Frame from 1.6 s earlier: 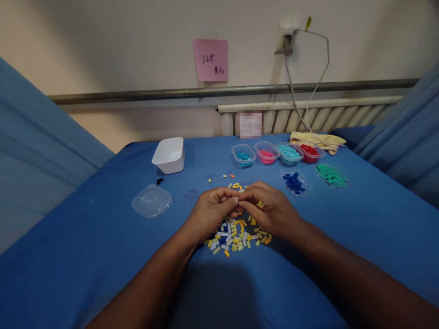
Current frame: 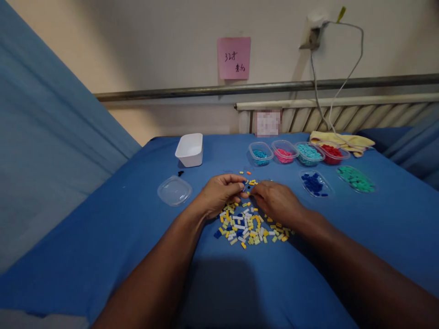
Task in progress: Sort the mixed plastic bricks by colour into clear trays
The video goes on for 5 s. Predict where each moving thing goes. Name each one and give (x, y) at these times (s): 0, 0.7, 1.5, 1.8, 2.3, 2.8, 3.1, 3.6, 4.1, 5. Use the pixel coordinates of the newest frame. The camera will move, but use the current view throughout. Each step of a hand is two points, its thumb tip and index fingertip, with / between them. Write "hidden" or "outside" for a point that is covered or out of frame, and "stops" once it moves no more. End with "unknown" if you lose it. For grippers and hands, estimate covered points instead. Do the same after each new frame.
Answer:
left hand: (245, 186)/(245, 182) (258, 193)/(256, 186) (228, 174)/(227, 171) (233, 187)/(236, 187) (237, 188)/(243, 188) (242, 190)/(243, 192) (250, 182)/(251, 183) (262, 186)/(260, 183) (259, 185)/(254, 185) (252, 180)/(248, 177)
right hand: (258, 196)/(253, 196) (257, 192)/(251, 189) (311, 170)/(307, 165) (310, 173)/(307, 170) (264, 201)/(262, 203) (267, 200)/(265, 202) (267, 198)/(262, 196) (276, 187)/(273, 187) (288, 218)/(277, 219) (307, 176)/(301, 172)

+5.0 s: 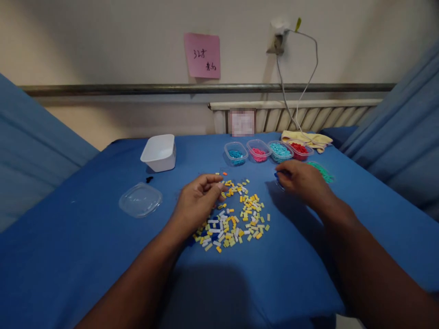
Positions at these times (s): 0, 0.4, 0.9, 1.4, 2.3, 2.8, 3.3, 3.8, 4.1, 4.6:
pile of yellow and white bricks: (235, 219) (235, 219) (225, 213) (222, 224) (230, 221) stops
left hand: (226, 184)/(223, 181) (193, 202)/(200, 200) (207, 198)/(213, 197) (193, 201)/(203, 201) (212, 199)/(211, 205) (220, 198)/(222, 201) (240, 196)/(240, 197) (218, 202)/(220, 203) (206, 202)/(215, 198) (211, 203)/(219, 199)
right hand: (279, 175)/(274, 172) (291, 177)/(291, 179) (217, 258)/(201, 237) (237, 224)/(228, 209) (246, 199)/(243, 200) (243, 204)/(237, 200) (241, 197)/(235, 196) (288, 174)/(285, 172) (262, 184)/(258, 182) (238, 213)/(233, 213)

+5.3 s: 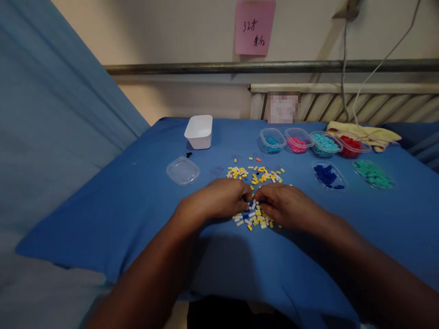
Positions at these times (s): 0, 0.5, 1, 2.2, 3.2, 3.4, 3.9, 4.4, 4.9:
left hand: (243, 207)/(249, 208) (239, 191)/(247, 194) (245, 191)/(243, 190) (249, 195)/(245, 202) (256, 180)/(259, 179) (230, 190)/(233, 191) (231, 196)/(232, 200) (231, 200)/(236, 203) (230, 199)/(238, 197)
right hand: (264, 204)/(256, 205) (268, 205)/(260, 206) (270, 205)/(262, 206) (333, 166)/(326, 161) (311, 174)/(307, 168) (336, 180)/(333, 175) (278, 193)/(273, 195) (250, 219)/(244, 219) (251, 217)/(245, 215)

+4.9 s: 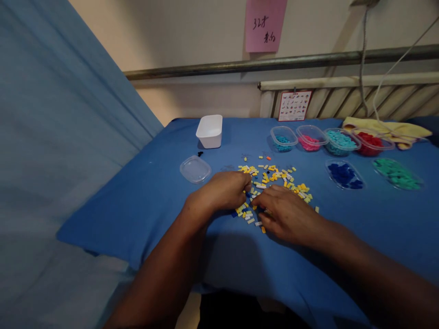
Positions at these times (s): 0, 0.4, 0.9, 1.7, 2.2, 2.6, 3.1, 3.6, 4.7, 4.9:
pile of yellow and white bricks: (270, 190) (270, 190) (270, 190) (270, 190) (270, 190) (270, 190) (268, 188) (268, 193) (281, 189) (281, 189)
left hand: (240, 196)/(248, 194) (251, 192)/(254, 194) (282, 179)/(271, 177) (245, 156)/(242, 154) (233, 157)/(231, 157) (233, 186)/(240, 185) (237, 180)/(243, 181) (237, 182)/(244, 183) (283, 176)/(275, 175) (285, 178)/(281, 181)
right hand: (261, 214)/(255, 211) (280, 188)/(276, 190) (277, 182)/(273, 179) (341, 161)/(334, 155) (343, 168)/(336, 169) (295, 183)/(288, 184) (265, 223)/(249, 207) (285, 193)/(273, 185) (276, 182)/(273, 173) (282, 181)/(276, 178)

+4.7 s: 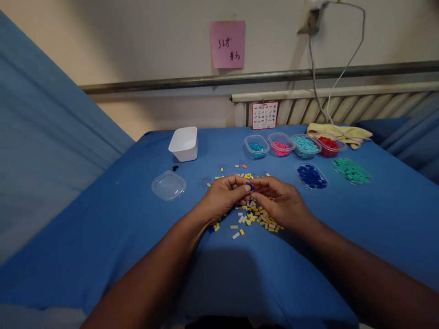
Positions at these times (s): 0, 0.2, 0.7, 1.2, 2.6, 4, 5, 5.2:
left hand: (256, 189)/(250, 188) (258, 190)/(256, 192) (250, 214)/(254, 220) (224, 209)/(230, 210) (241, 185)/(239, 183) (210, 240)/(213, 243) (268, 184)/(263, 182) (267, 183)/(262, 181)
right hand: (251, 195)/(248, 186) (257, 193)/(250, 191) (322, 170)/(318, 168) (287, 181)/(283, 180) (300, 167)/(295, 164) (275, 191)/(271, 191) (268, 188)/(262, 188) (266, 188)/(261, 186)

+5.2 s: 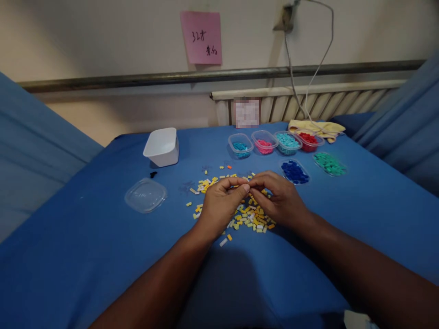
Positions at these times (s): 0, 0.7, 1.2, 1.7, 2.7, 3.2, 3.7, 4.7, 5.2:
pile of yellow and white bricks: (240, 209) (240, 209) (240, 209) (240, 209) (240, 209) (240, 209) (225, 215) (227, 225) (217, 233)
small orange brick: (229, 167) (229, 167) (229, 167) (229, 167) (229, 167) (229, 167) (229, 167) (241, 188) hidden
left hand: (252, 186)/(248, 184) (242, 187)/(248, 185) (240, 186)/(246, 182) (238, 185)/(244, 182) (193, 163)/(196, 158) (192, 161)/(204, 164) (220, 175)/(228, 175) (220, 172)/(235, 180) (201, 163)/(224, 170)
right hand: (252, 191)/(246, 190) (293, 161)/(288, 158) (294, 167)/(288, 165) (288, 169)/(282, 169) (295, 165)/(290, 162) (273, 174)/(267, 166) (235, 196)/(232, 178) (246, 195)/(240, 185) (232, 206)/(227, 189)

